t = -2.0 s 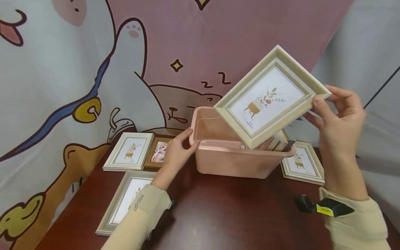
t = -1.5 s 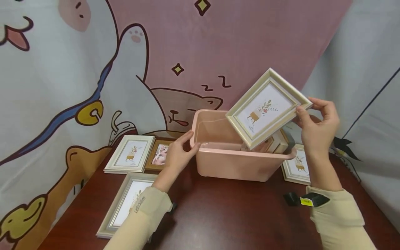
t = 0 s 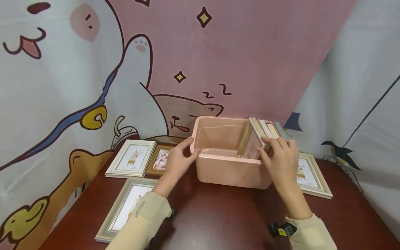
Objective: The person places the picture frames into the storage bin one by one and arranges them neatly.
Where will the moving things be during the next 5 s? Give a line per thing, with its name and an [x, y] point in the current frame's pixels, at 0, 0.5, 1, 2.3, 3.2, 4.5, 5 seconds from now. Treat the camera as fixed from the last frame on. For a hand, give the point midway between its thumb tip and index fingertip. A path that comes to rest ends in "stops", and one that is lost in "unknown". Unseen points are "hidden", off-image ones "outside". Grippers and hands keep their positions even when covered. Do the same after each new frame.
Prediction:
gray-blue picture frame with plant print: [129, 208] [129, 208] [129, 208] [129, 208] [140, 213] [146, 207] [154, 188]
left hand: [201, 143] [201, 143] [195, 141] [134, 170] [137, 184] [143, 174] [137, 156]
right hand: [266, 144] [267, 148] [286, 150] [288, 153] stops

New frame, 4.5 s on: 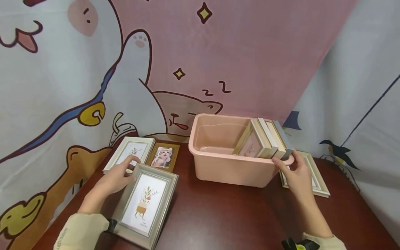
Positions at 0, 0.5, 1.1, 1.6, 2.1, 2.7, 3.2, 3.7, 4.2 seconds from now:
gray-blue picture frame with plant print: [144, 204] [152, 184] [153, 143] [167, 105] [206, 105] [235, 127] [243, 139] [250, 141] [251, 143]
left hand: [141, 171] [135, 154] [122, 117] [132, 78] [181, 75] [222, 98] [239, 117] [249, 126] [249, 130]

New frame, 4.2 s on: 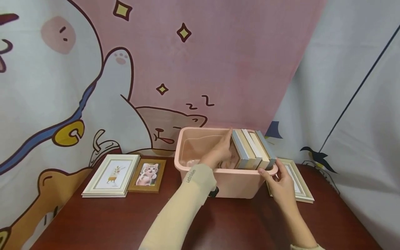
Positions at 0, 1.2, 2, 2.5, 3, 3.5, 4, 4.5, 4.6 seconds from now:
left hand: [234, 140] [190, 119] [127, 140] [108, 158] [100, 168] [96, 178] [93, 176] [90, 169] [91, 167]

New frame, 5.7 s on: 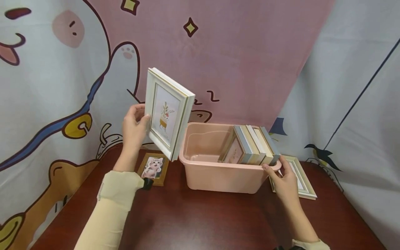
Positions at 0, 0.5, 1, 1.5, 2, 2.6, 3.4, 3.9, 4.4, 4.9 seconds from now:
white picture frame with plant print: [167, 114] [215, 117] [234, 137] [232, 141] [231, 144] [225, 141] stops
left hand: [151, 111] [198, 113] [220, 128] [223, 138] [236, 148] [236, 144] [205, 128] [164, 133] [143, 152] [148, 161]

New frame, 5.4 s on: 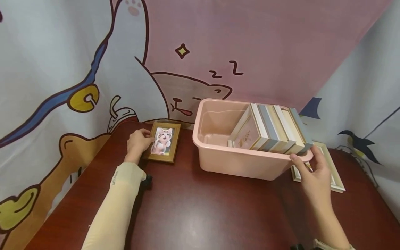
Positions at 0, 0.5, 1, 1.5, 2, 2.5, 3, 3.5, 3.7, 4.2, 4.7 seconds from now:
small wooden frame with kitten photo: [162, 142] [160, 116] [183, 95] [221, 101] [244, 121] [249, 132] [248, 134] [245, 136] [245, 136] [241, 137] [241, 137]
left hand: [155, 136] [147, 107] [167, 82] [206, 87] [234, 107] [240, 121] [248, 131] [248, 131] [245, 137] [245, 129] [215, 118]
right hand: [305, 148] [306, 148] [305, 148] [307, 147] [308, 148] [307, 147] [307, 147] [308, 148] [308, 148] [307, 148] [328, 147]

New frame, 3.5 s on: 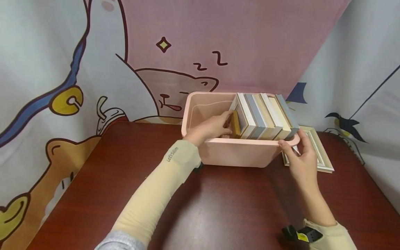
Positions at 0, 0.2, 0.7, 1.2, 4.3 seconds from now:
cream picture frame with plant print: [316, 149] [316, 149] [316, 149] [316, 149] [346, 57]
left hand: [237, 121] [235, 128] [233, 120] [202, 111] [194, 120]
right hand: [295, 134] [295, 134] [294, 134] [314, 131] [378, 90]

